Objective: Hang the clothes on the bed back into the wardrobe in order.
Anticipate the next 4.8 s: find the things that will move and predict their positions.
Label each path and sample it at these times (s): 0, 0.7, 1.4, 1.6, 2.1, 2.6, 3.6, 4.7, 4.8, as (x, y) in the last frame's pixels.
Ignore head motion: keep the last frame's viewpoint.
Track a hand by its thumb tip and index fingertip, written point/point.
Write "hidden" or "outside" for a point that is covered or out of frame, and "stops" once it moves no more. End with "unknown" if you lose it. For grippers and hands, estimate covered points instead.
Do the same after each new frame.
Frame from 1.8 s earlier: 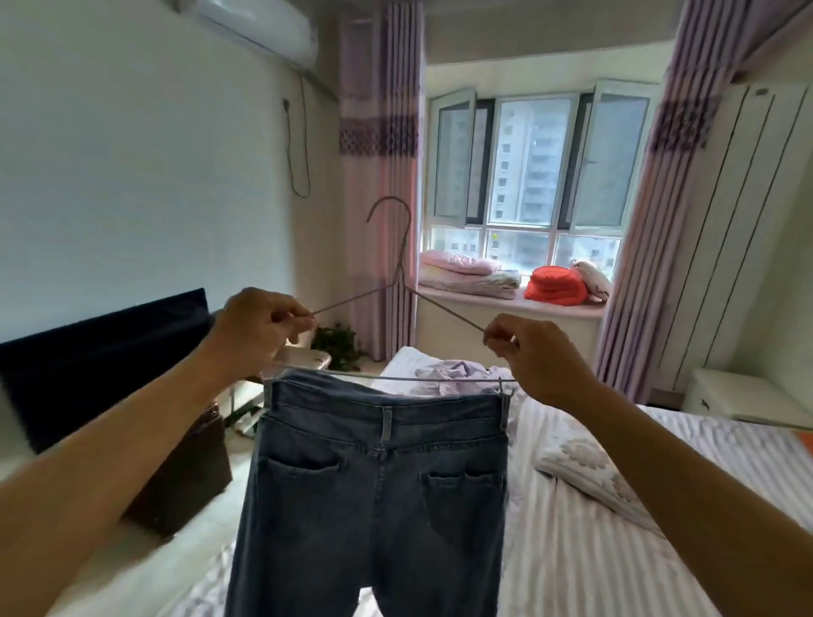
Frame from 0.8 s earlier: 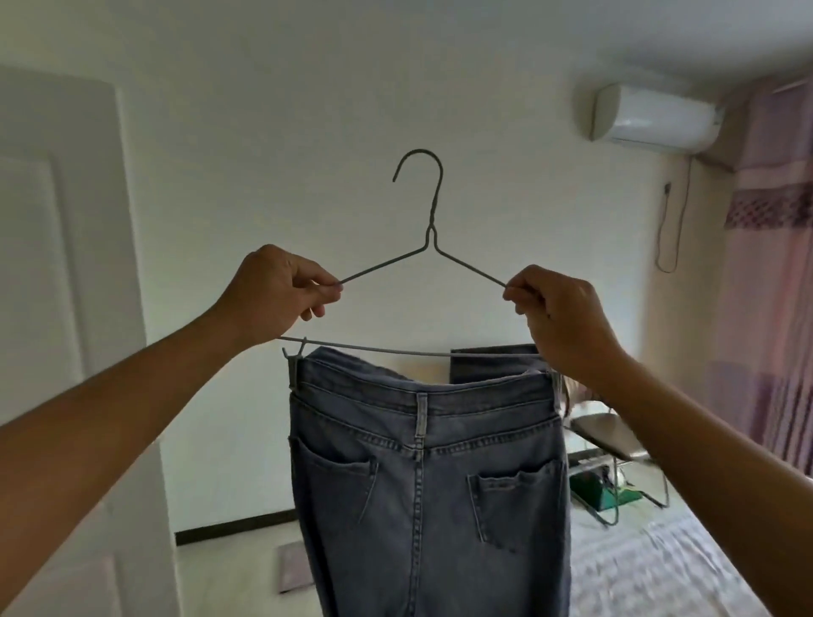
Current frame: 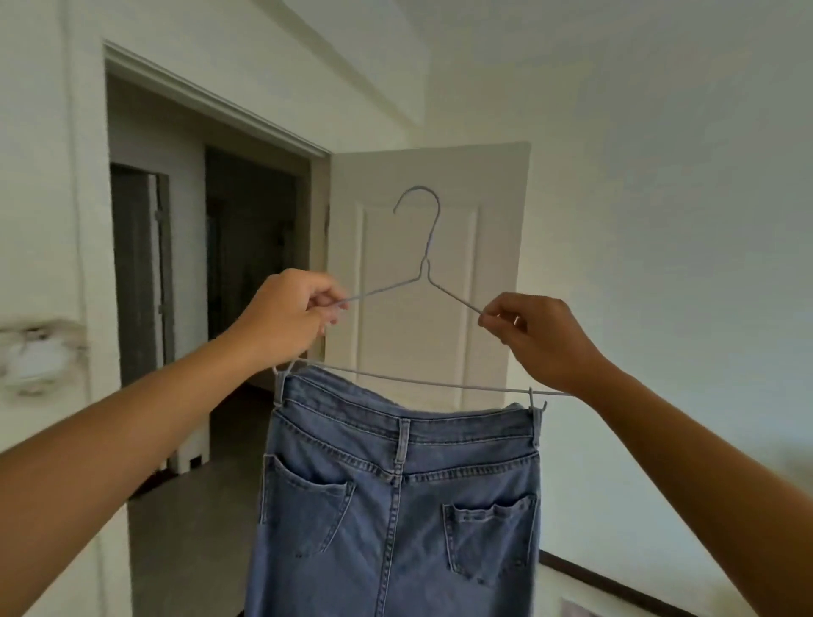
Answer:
blue jeans on a wire hanger: (396, 509) (114, 470) outside outside outside outside outside outside outside
left hand: (337, 307)/(352, 307) outside/(2, 309) outside outside outside outside outside outside outside
right hand: (485, 318)/(479, 324) (174, 294)/(173, 307) outside outside outside outside outside outside outside

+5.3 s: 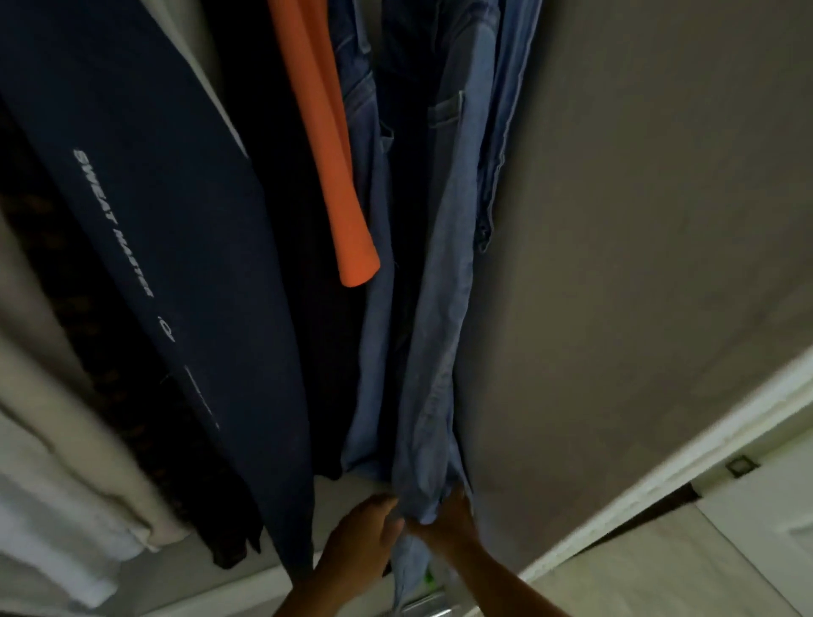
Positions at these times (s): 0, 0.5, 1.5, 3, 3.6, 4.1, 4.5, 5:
blue jeans on a wire hanger: (434, 280) (426, 269) (440, 289) (438, 294) (437, 287) (409, 326) stops
left hand: (401, 509)/(403, 486) (407, 536)/(408, 490) (402, 510)/(409, 459) (408, 551)/(401, 480) (392, 581)/(386, 507) (375, 602)/(366, 531) outside outside
right hand: (389, 512)/(455, 471) (405, 460)/(418, 471) unknown

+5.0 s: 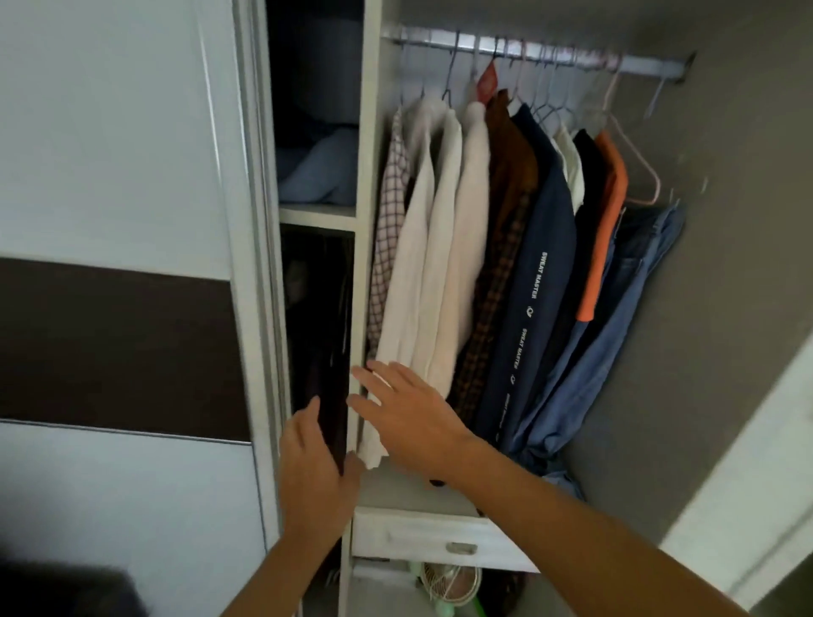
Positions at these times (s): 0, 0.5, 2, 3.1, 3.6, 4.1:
white sliding wardrobe door with brown stripe: (121, 350) outside (320, 375) (518, 395) (558, 395) (568, 394)
left hand: (349, 449)/(311, 396) (309, 433)/(229, 403) (493, 499)/(475, 432) (632, 508)/(628, 449) (669, 513)/(674, 451) (686, 525)/(682, 453)
right hand: (389, 432)/(354, 394) (273, 362)/(217, 330) (528, 397)/(495, 361) (709, 423)/(671, 381) (754, 428)/(718, 387) (768, 429)/(725, 384)

